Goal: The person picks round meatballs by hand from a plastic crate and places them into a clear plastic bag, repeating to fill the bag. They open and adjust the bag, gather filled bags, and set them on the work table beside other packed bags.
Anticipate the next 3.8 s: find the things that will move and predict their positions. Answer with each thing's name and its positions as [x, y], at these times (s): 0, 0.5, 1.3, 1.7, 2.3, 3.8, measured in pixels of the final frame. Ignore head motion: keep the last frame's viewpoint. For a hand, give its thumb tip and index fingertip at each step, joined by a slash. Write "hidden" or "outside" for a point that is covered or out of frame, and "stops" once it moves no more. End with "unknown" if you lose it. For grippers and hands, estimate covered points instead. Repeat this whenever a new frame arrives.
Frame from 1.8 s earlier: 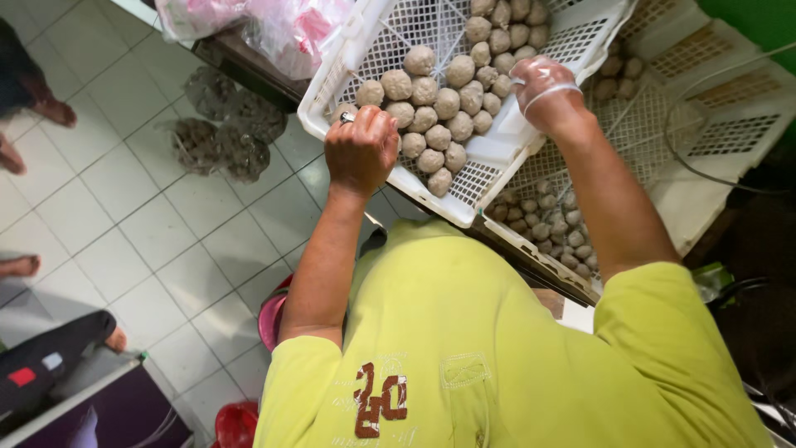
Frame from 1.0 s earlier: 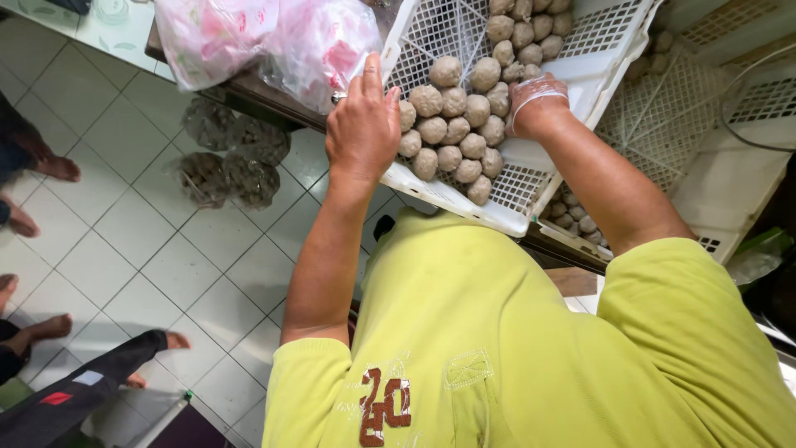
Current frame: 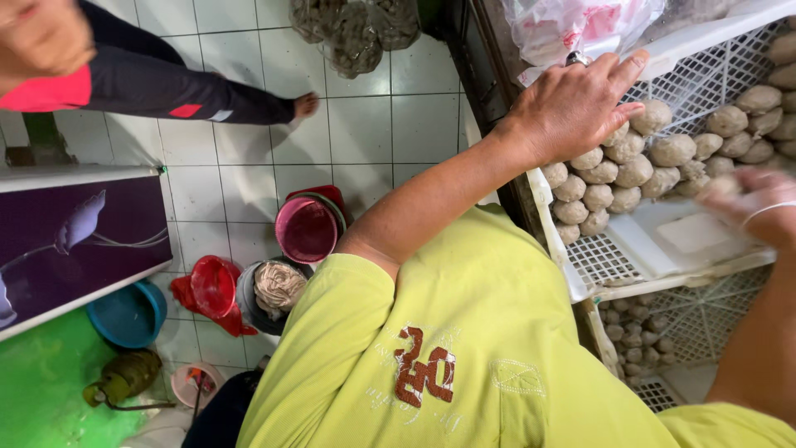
left hand: [637, 111]/[637, 51] [493, 81]/[464, 49] [371, 100]/[347, 86] [395, 111]/[379, 114] [579, 95]/[594, 34] [613, 94]/[604, 77]
right hand: [684, 193]/[708, 179] [760, 162]/outside [651, 359]/[667, 367] [667, 369]/[687, 380] [694, 301]/[725, 305] [629, 225]/[650, 205]

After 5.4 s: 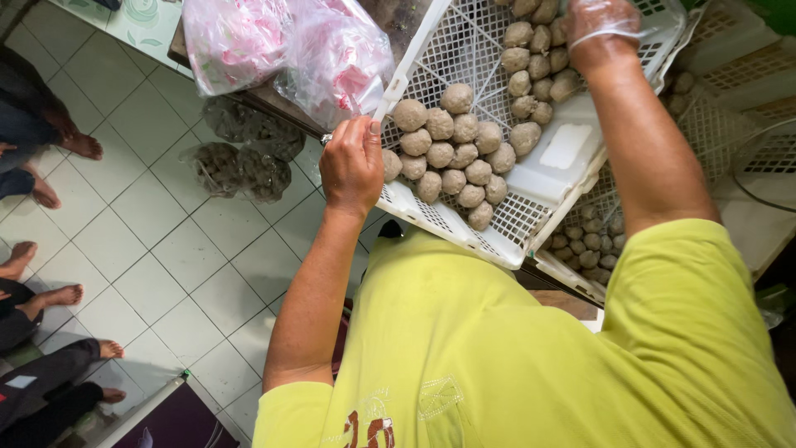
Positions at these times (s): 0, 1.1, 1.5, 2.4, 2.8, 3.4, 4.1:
left hand: [375, 121]/[373, 123] [374, 121]/[374, 125] [377, 124]/[375, 122] [337, 140]/[345, 131] [300, 108]/[302, 97] [323, 110]/[323, 93] [253, 38]/[254, 16]

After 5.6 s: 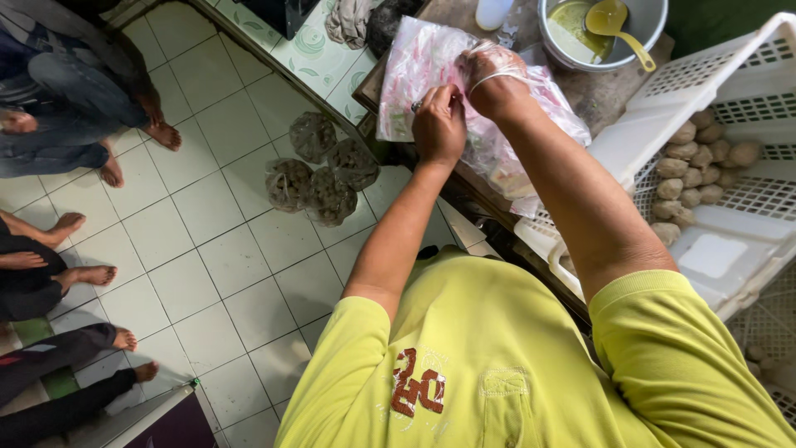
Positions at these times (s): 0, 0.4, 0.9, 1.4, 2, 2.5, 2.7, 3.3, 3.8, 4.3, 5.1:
clear plastic bag with red print: [458, 68] [493, 85] [617, 185] [676, 320] [593, 341] [445, 375] [472, 370] [533, 345] [580, 370] [554, 347] [520, 375]
left hand: [462, 89]/[459, 80] [466, 98]/[443, 75] [489, 187]/[471, 119] [587, 325]/[596, 310] [488, 346]/[488, 340] [411, 368]/[413, 369] [487, 365]/[491, 361] [553, 377]/[550, 373] [555, 368]/[574, 357] [497, 363]/[502, 345] [529, 434]/[562, 406]
right hand: [459, 72]/[459, 64] [524, 55]/[511, 64] [761, 216]/[738, 212] [787, 309]/[769, 302] [725, 337]/[700, 328] [547, 361]/[561, 342] [513, 380]/[507, 355] [597, 335]/[588, 332] [596, 351]/[594, 347] [585, 308]/[594, 305] [537, 328]/[540, 322]

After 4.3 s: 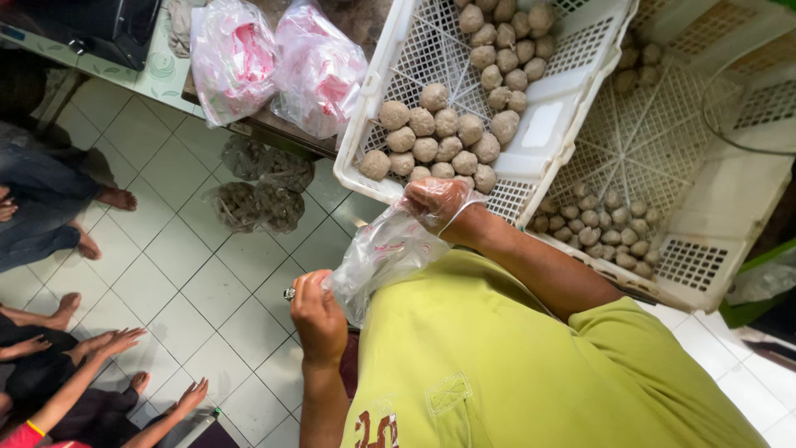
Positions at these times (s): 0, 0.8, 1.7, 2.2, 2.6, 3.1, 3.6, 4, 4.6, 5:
clear plastic bag with red print: [383, 253] [340, 284] [338, 233] [336, 231] [355, 248] [476, 194] [494, 174] [502, 185] [470, 164] [471, 162]
left hand: [332, 283]/[330, 265] [349, 332]/[359, 295] [369, 266]/[356, 227] [399, 290]/[393, 249] [447, 430]/[486, 426] [417, 177]/[417, 153] [437, 150]/[435, 140] [451, 188]/[456, 166] [441, 152]/[454, 149] [450, 162]/[447, 139]
right hand: [403, 208]/[409, 202] [369, 241]/[364, 234] [470, 73]/[470, 60] [418, 206]/[396, 207] [336, 216]/[307, 207] [445, 191]/[437, 186] [522, 156]/[505, 153] [539, 39]/[536, 26] [484, 199]/[472, 176] [492, 204]/[484, 196]

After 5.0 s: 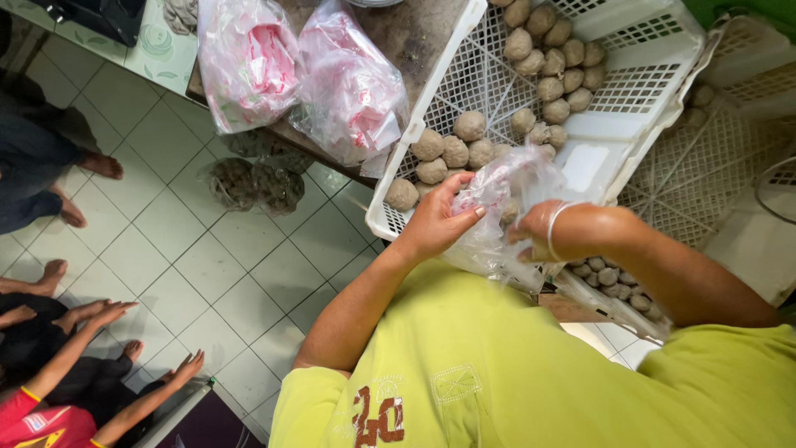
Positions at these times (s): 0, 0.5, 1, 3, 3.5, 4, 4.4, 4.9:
clear plastic bag with red print: [507, 212] [520, 209] [523, 201] [516, 210] [503, 214] [520, 216] [517, 209] [507, 213]
left hand: [485, 210]/[483, 180] [488, 211]/[487, 173] [487, 206]/[488, 168] [477, 211]/[481, 189] [478, 204]/[483, 185] [475, 250]/[488, 233] [470, 217]/[478, 195] [465, 212]/[482, 198]
right hand: [523, 255]/[513, 239] [500, 59]/[498, 35] [550, 144]/[535, 125] [491, 1]/outside [505, 232]/[494, 203] [566, 123]/[576, 110] [548, 115]/[558, 103] [541, 155]/[534, 150]

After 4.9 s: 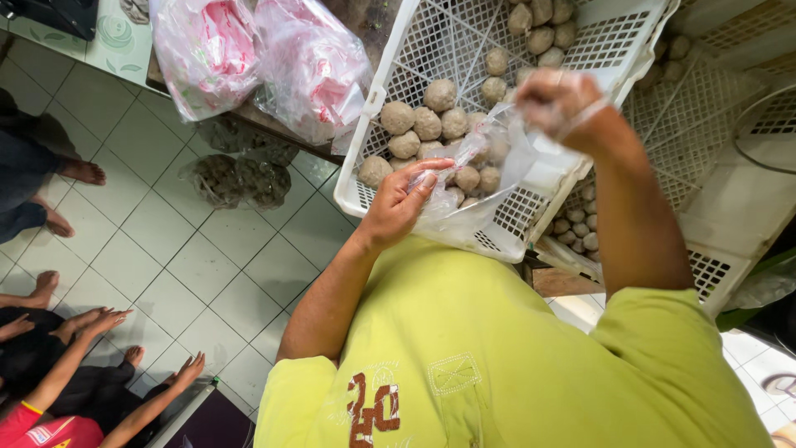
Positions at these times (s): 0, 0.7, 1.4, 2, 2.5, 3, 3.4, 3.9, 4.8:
clear plastic bag with red print: [479, 177] [482, 169] [491, 168] [478, 165] [467, 172] [473, 176] [490, 163] [487, 170] [486, 172]
left hand: [436, 179]/[452, 163] [436, 171]/[449, 154] [434, 176]/[449, 160] [433, 174]/[448, 154] [432, 174]/[447, 155] [425, 169]/[441, 151] [428, 175]/[443, 155] [429, 172]/[444, 150] [441, 171]/[435, 126]
right hand: [511, 116]/[505, 112] [523, 112]/[514, 100] [510, 34]/[516, 9] [497, 24]/[501, 7] [490, 27]/[493, 5] [486, 166]/[473, 161] [529, 9]/outside [502, 5]/[512, 5] [598, 123]/[587, 132]

